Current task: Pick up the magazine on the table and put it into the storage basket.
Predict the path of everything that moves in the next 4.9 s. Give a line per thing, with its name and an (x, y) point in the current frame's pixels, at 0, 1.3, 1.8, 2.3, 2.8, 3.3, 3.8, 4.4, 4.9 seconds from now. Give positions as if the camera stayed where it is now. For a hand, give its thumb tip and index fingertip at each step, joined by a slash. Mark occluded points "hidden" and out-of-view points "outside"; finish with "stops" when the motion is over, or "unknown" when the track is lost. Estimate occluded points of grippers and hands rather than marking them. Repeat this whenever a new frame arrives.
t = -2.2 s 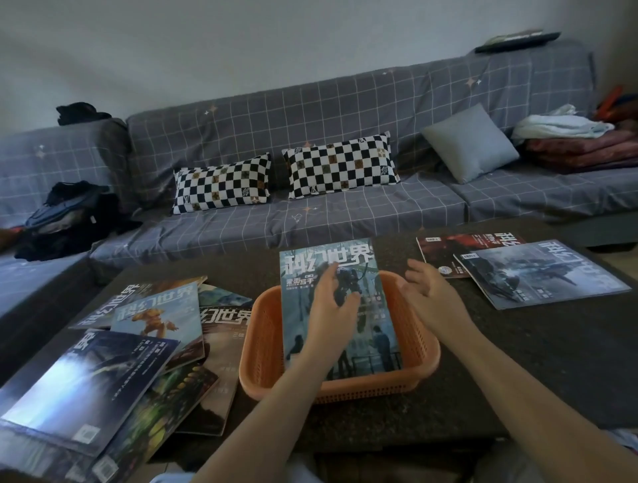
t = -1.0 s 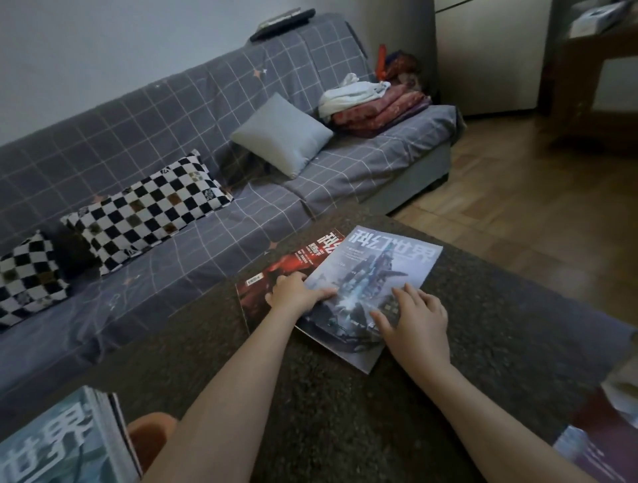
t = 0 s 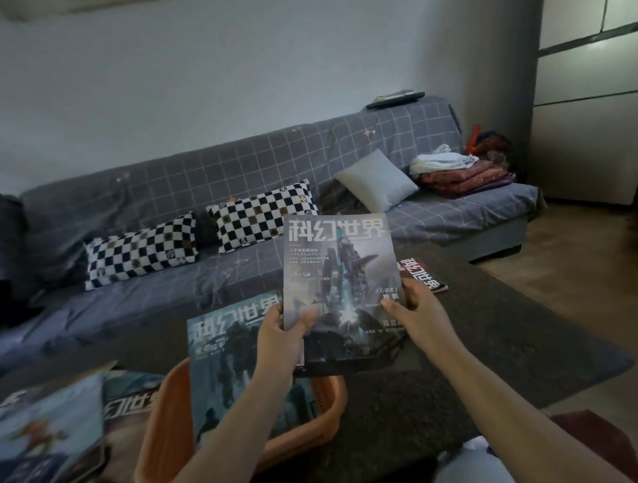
gray spaceship-cover magazine: (345, 291) (268, 360) (270, 360) (269, 360) (220, 335) stops
red-cover magazine: (417, 275) (417, 275) (417, 275) (417, 275) (417, 275) (391, 283) (387, 292) (393, 276) (323, 308)
left hand: (313, 310)/(302, 305) (208, 398)/(207, 389) (203, 397)/(211, 399) (223, 363)/(206, 345) (343, 283)/(341, 278) (384, 265)/(378, 266) (384, 273)/(365, 265) (369, 254)/(352, 256) (280, 296)/(271, 303)
right hand: (381, 300)/(391, 281) (285, 363)/(289, 351) (285, 359)/(286, 351) (290, 343)/(299, 323) (373, 296)/(378, 288) (412, 288)/(424, 281) (415, 287)/(431, 281) (428, 277)/(436, 274) (363, 279)/(364, 278)

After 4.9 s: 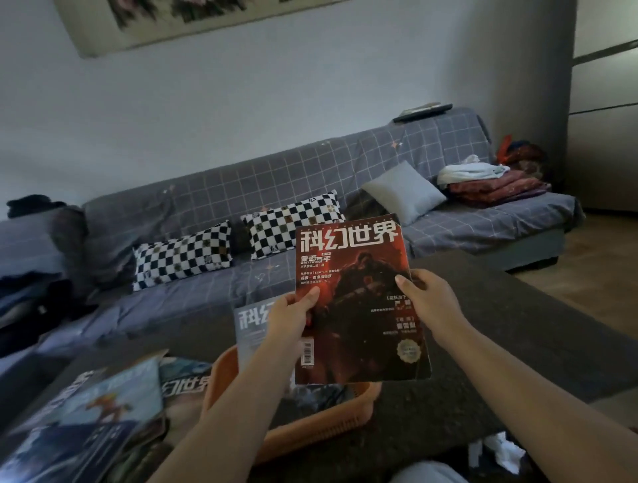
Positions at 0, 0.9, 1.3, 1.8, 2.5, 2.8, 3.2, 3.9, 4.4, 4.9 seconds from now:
red-cover magazine: (359, 301) (294, 353) (297, 356) (298, 357) (297, 359) (292, 355) stops
dark blue magazine: (65, 453) (65, 453) (65, 453) (65, 453) (65, 453) (65, 453) (65, 453) (21, 482) outside (45, 452)
left hand: (321, 288)/(312, 295) (252, 343)/(242, 332) (253, 355)/(242, 349) (247, 355)/(241, 343) (244, 355)/(238, 347) (237, 347)/(227, 337) (192, 365)/(194, 358) outside outside outside
right hand: (397, 273)/(398, 273) (316, 316)/(323, 309) (318, 326)/(326, 317) (313, 284)/(313, 281) (312, 285)/(313, 285) (314, 285)/(320, 279) (243, 328)/(246, 327) (119, 437)/(124, 433) (115, 432)/(132, 429) (111, 425)/(123, 418)

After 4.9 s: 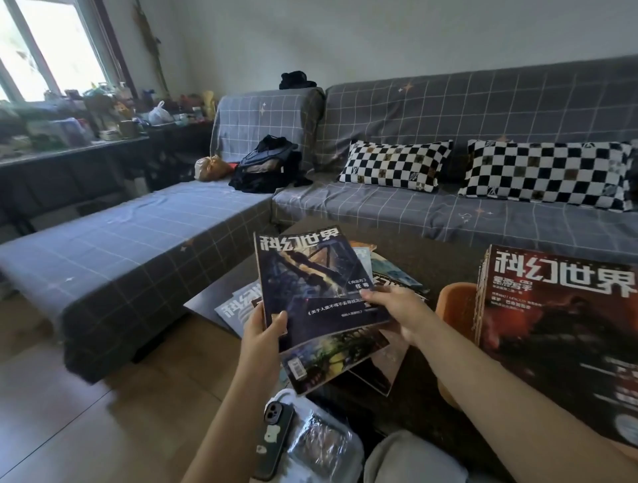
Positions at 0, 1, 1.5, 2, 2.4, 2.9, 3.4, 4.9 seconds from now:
dark blue magazine: (319, 287) (583, 336) (568, 321) (569, 336) (567, 337) (582, 334) stops
light blue magazine with orange robot: (364, 262) (364, 262) (364, 262) (364, 262) (364, 262) (364, 262) (364, 262) (468, 271)
left hand: (284, 313)/(288, 301) (510, 327)/(516, 324) (502, 327)/(482, 311) (484, 325)/(482, 326) (489, 326)/(476, 313) (455, 297)/(450, 287) (345, 289)/(342, 286) (415, 285)/(408, 262)
right hand: (357, 293)/(360, 292) (625, 359)/(634, 329) (609, 350)/outside (619, 357)/(633, 370) (616, 361)/(624, 367) (547, 323)/(557, 303) (390, 287)/(392, 277) (519, 293)/(524, 276)

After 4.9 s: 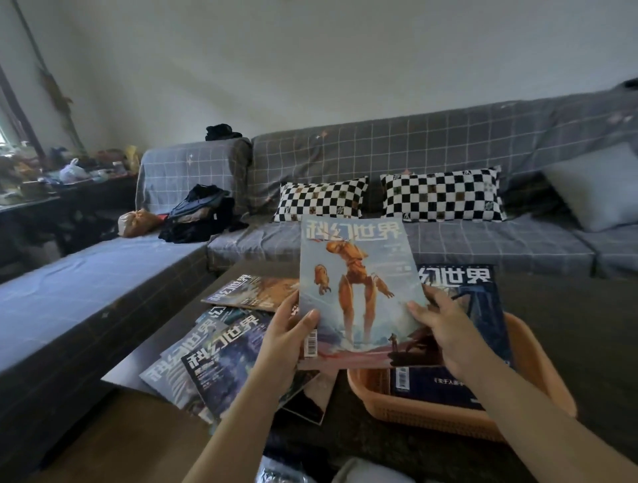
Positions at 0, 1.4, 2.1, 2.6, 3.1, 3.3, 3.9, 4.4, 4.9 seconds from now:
light blue magazine with orange robot: (365, 292) (449, 332) (448, 331) (452, 327) (452, 327) (452, 327) (452, 327) (452, 327) hidden
green and purple forest-cover magazine: (231, 364) (231, 364) (231, 364) (231, 364) (248, 367) (251, 372) (256, 379) (309, 321) (446, 326)
left hand: (319, 312)/(314, 292) (400, 337)/(398, 323) (404, 337)/(393, 317) (309, 346)/(310, 332) (242, 387)/(237, 378) (230, 387)/(221, 378) (222, 400)/(220, 389) (267, 346)/(266, 332) (406, 326)/(403, 309)
right hand: (405, 304)/(408, 288) (489, 356)/(498, 340) (487, 349)/(501, 320) (358, 339)/(357, 315) (287, 362)/(292, 345) (288, 367)/(296, 353) (294, 381)/(308, 371) (351, 324)/(357, 315) (483, 335)/(495, 313)

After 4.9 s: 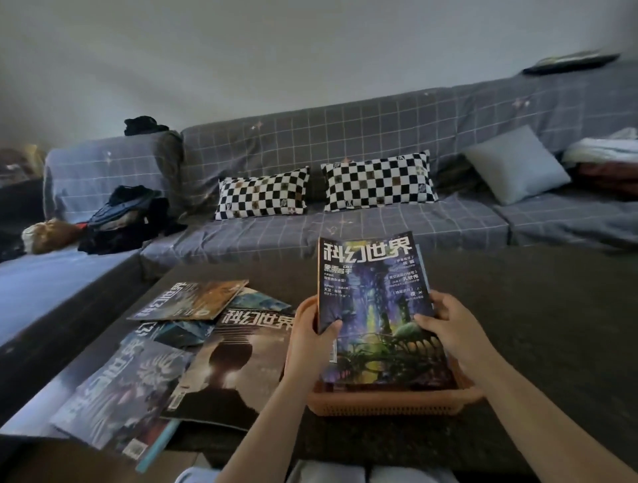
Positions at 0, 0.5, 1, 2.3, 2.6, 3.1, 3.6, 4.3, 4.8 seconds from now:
green and purple forest-cover magazine: (379, 312) (384, 319) (384, 321) (382, 303) (382, 292) stops
thick stack of magazines: (379, 319) (379, 319) (383, 320) (381, 289) (380, 278) (380, 284) stops
left hand: (339, 318)/(336, 301) (344, 334)/(330, 318) (351, 312)/(349, 323) (353, 271)/(332, 252) (350, 262)/(331, 245) (351, 260)/(334, 245) (353, 262)/(330, 247) (352, 268)/(332, 255) (357, 277)/(335, 263)
right hand: (411, 316)/(421, 293) (426, 331)/(438, 309) (403, 303)/(407, 300) (410, 275)/(408, 260) (412, 267)/(411, 252) (406, 271)/(410, 253) (405, 273)/(408, 258) (403, 278)/(408, 262) (397, 288)/(411, 262)

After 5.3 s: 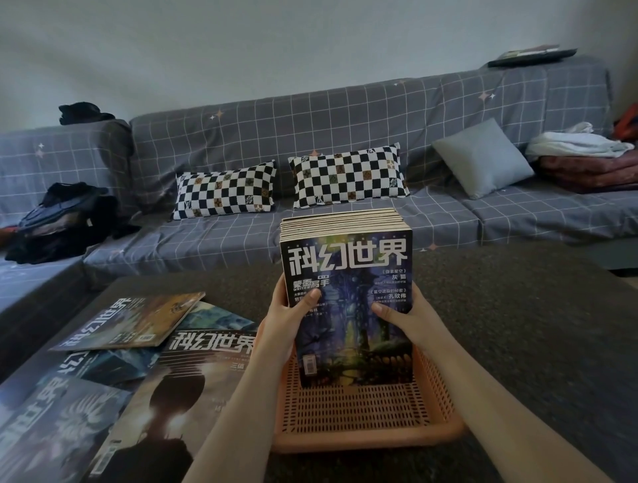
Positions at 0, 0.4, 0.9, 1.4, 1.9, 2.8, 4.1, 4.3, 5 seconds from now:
brown silhouette-cover magazine: (179, 400) (179, 400) (179, 400) (179, 400) (179, 400) (108, 439) (355, 310) stops
left hand: (324, 292)/(299, 274) (319, 305)/(269, 281) (298, 359)/(292, 340) (179, 402)/(185, 390) (124, 426)/(134, 417) outside (303, 336)/(304, 340) (303, 339)/(299, 339) (294, 334)/(300, 328)
right hand: (369, 304)/(385, 271) (371, 305)/(399, 275) (364, 358)/(379, 337) (222, 397)/(224, 378) (177, 438)/(204, 406) (153, 464)/(178, 439) (403, 326)/(408, 307) stops

